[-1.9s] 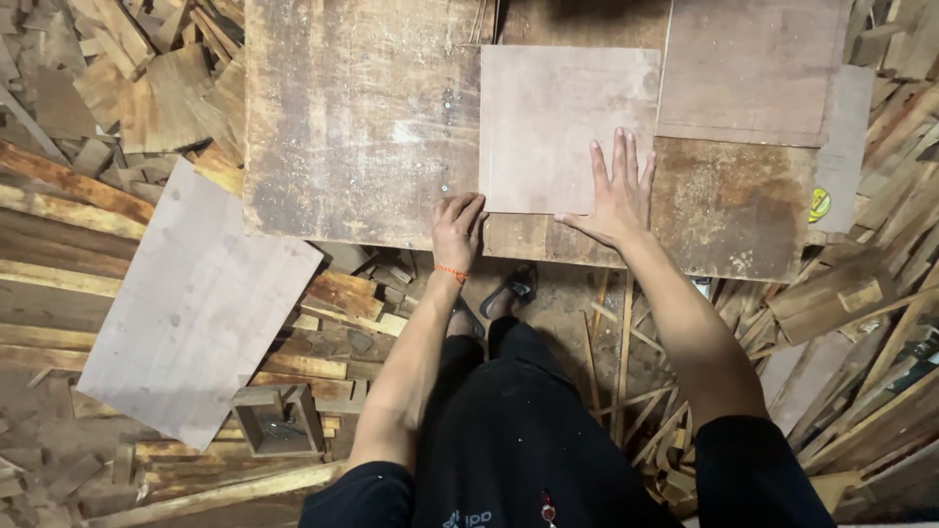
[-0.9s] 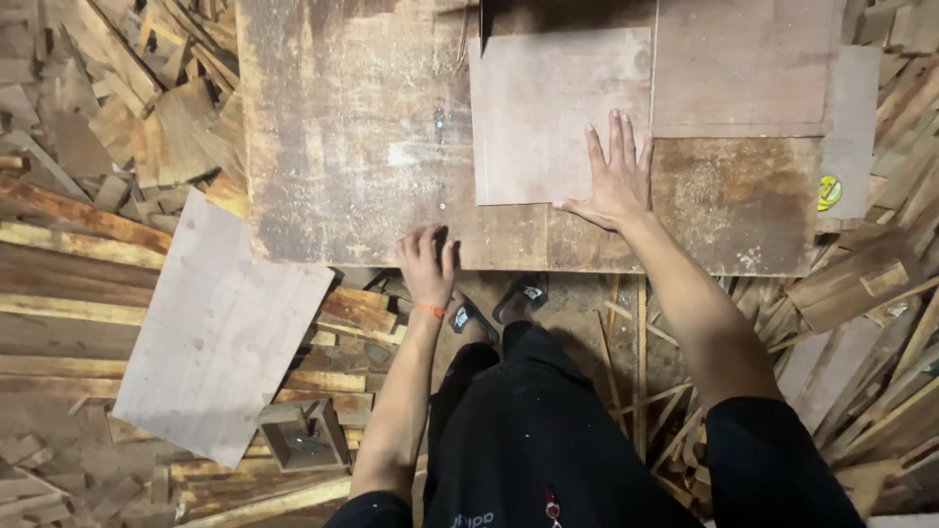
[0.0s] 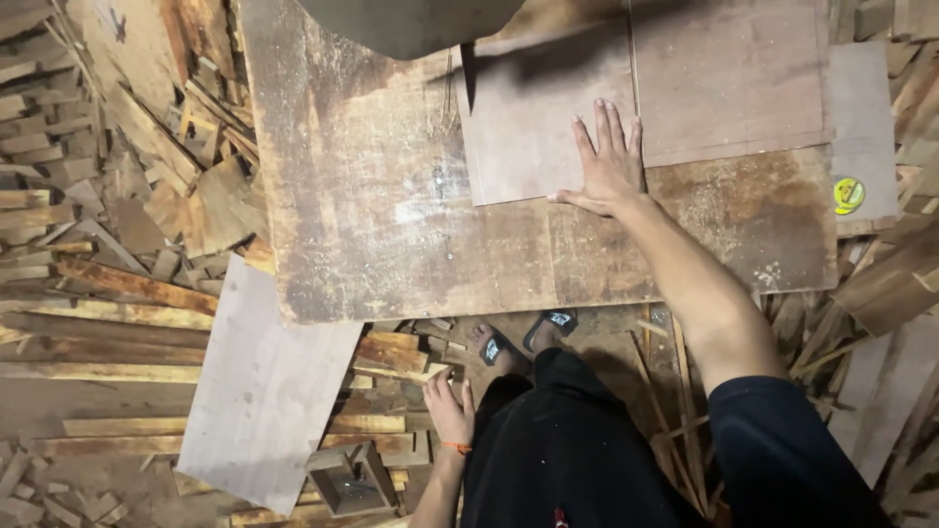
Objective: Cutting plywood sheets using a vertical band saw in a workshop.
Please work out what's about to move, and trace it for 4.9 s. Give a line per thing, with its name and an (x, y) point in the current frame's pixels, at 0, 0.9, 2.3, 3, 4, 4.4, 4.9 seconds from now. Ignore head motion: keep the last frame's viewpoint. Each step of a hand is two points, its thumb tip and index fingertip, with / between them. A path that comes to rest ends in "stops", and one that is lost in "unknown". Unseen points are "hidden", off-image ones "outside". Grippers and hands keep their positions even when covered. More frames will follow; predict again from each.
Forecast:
small square plywood piece: (546, 113) (535, 62) (558, 42) (535, 358) outside outside outside
small square pinkish plywood piece: (729, 76) (729, 76) (729, 76) (729, 76) (729, 76) (754, 96) (676, 254)
right hand: (552, 202)/(579, 116) (539, 153)/(564, 65) (551, 139)/(581, 47) (537, 457)/(558, 411) (588, 464)/(584, 453) (709, 258)/(746, 210) (643, 411)/(670, 357)

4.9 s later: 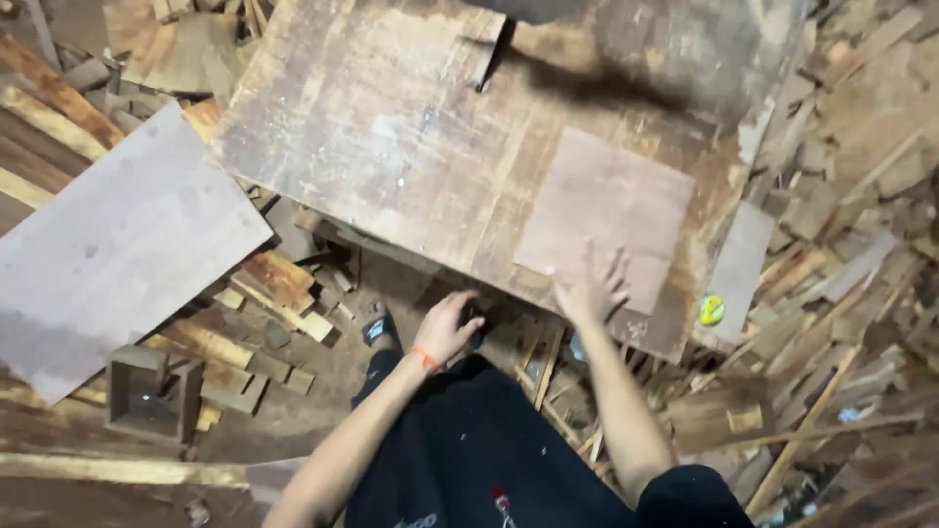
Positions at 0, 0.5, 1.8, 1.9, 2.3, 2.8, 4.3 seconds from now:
small square pinkish plywood piece: (605, 220) (552, 243) (585, 165) (586, 163) (582, 157) (573, 148) (553, 95)
left hand: (478, 320)/(472, 294) (462, 277)/(461, 228) (483, 173)/(485, 156) (484, 169)/(486, 153) (475, 171)/(475, 151) (394, 283)/(391, 265) (382, 297)/(370, 280)
right hand: (551, 274)/(591, 238) (539, 301)/(593, 259) (540, 210)/(580, 157) (541, 206)/(582, 154) (543, 192)/(585, 140) (541, 182)/(584, 132) (559, 106)/(598, 55)

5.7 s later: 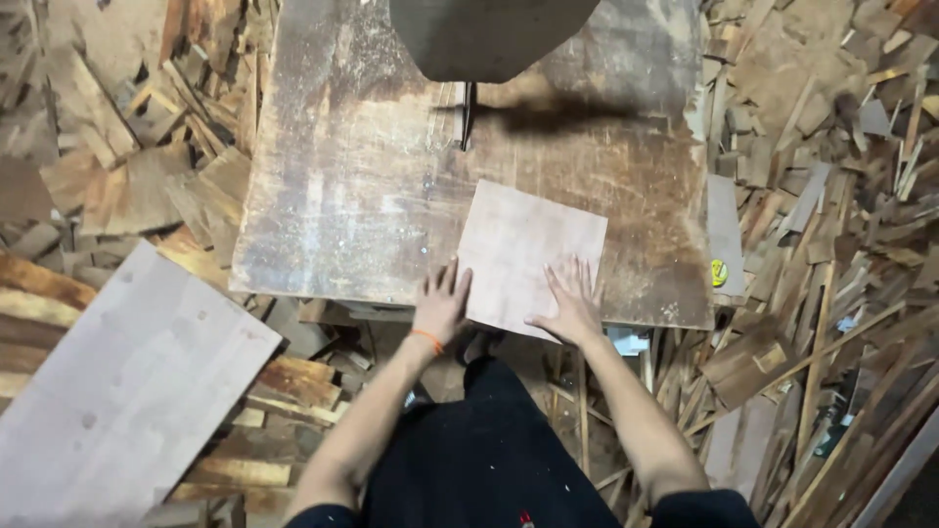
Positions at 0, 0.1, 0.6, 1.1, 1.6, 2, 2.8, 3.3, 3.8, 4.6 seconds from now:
small square pinkish plywood piece: (531, 261) (530, 258) (525, 215) (522, 202) (522, 196) (521, 193) (521, 184) (520, 183) (521, 166) (506, 142)
left hand: (473, 328)/(469, 265) (460, 317)/(462, 270) (463, 286)/(451, 261) (467, 271)/(458, 250) (469, 264)/(458, 244) (468, 262)/(456, 243) (433, 312)/(413, 290) (431, 358)/(412, 337) (432, 363)/(415, 346) (441, 371)/(423, 354)
right hand: (529, 318)/(550, 262) (528, 316)/(546, 256) (517, 276)/(538, 235) (521, 256)/(537, 214) (522, 250)/(535, 209) (520, 247)/(534, 206) (522, 228)/(537, 190) (518, 217)/(535, 183) (517, 191)/(534, 160) (506, 159)/(522, 124)

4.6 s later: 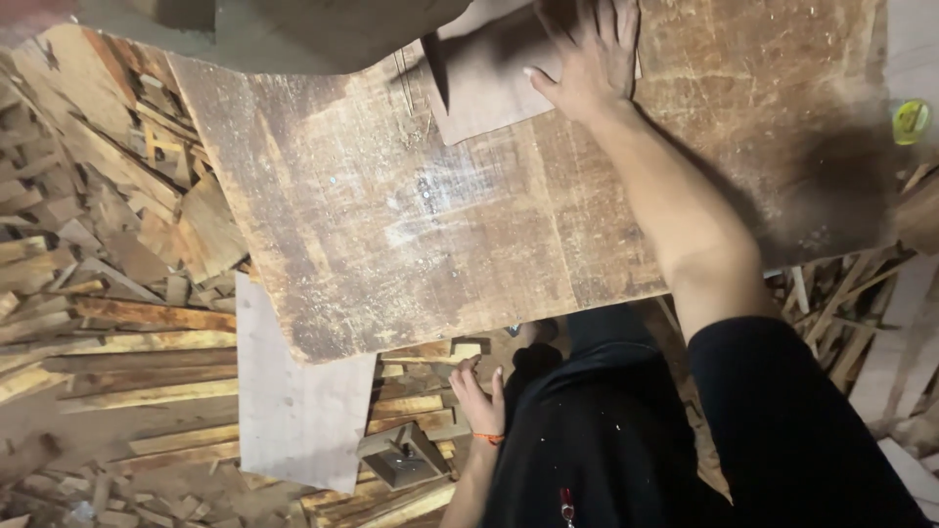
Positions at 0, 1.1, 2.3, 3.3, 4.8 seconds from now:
small square pinkish plywood piece: (525, 47) (554, 255) (558, 274) (559, 227) (553, 183)
left hand: (499, 371)/(476, 357) (528, 389)/(485, 347) (498, 360)/(487, 333) (495, 316)/(471, 294) (493, 288)/(450, 266)
right hand: (530, 77)/(545, 4) (549, 331)/(582, 284) (565, 324)/(588, 265) (577, 280)/(593, 222) (573, 244)/(588, 181)

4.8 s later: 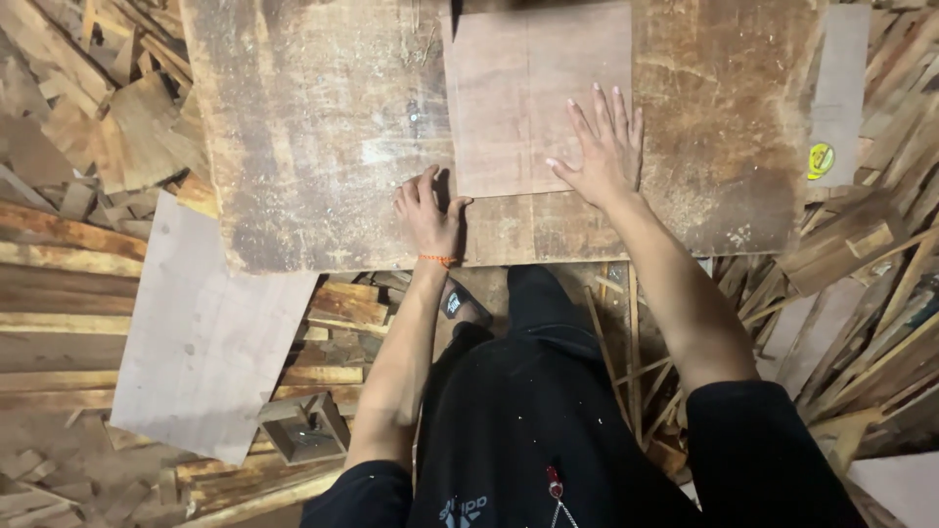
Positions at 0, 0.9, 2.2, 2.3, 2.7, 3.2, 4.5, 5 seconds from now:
small square pinkish plywood piece: (540, 100) (535, 78) (533, 27) (534, 23) outside (578, 71) (421, 448) (399, 435)
large rectangular plywood sheet: (210, 331) (210, 331) (210, 331) (210, 331) (210, 331) (210, 331) (210, 331) (224, 381)
left hand: (472, 197)/(434, 166) (430, 253)/(406, 238) (427, 238)/(409, 229) (427, 238)/(409, 229) (427, 230)/(408, 220) (435, 256)/(425, 245) outside/(453, 514) unknown
right hand: (551, 165)/(572, 100) (546, 121)/(573, 54) (538, 43)/outside (536, 36)/outside (542, 7)/outside (568, 129)/(600, 72) (401, 446)/(383, 422) (351, 298)/(358, 284)

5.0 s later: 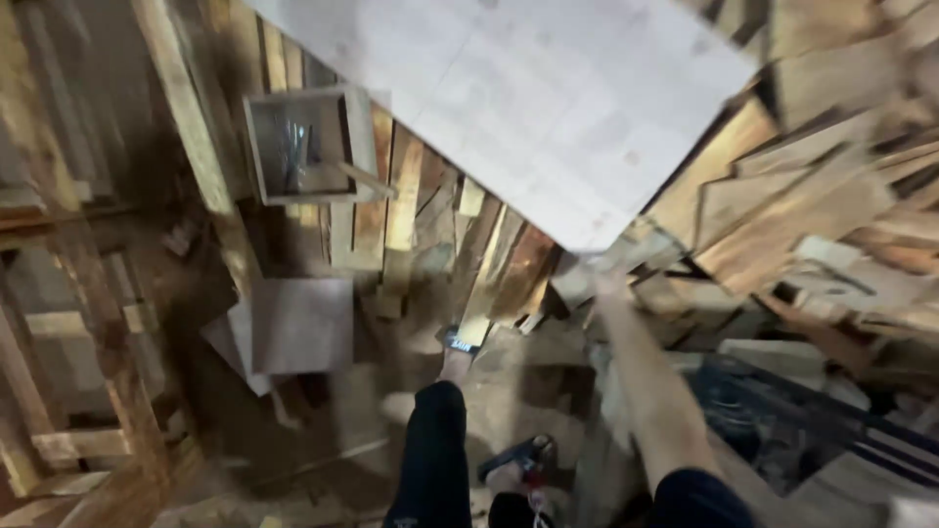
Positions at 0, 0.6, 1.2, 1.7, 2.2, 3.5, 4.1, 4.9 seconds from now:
large rectangular plywood sheet: (528, 81) outside (617, 124) outside outside outside (548, 463) (573, 495)
right hand: (577, 260)/(582, 258) (641, 108)/(638, 103) (750, 311)/(744, 284) outside outside outside outside outside

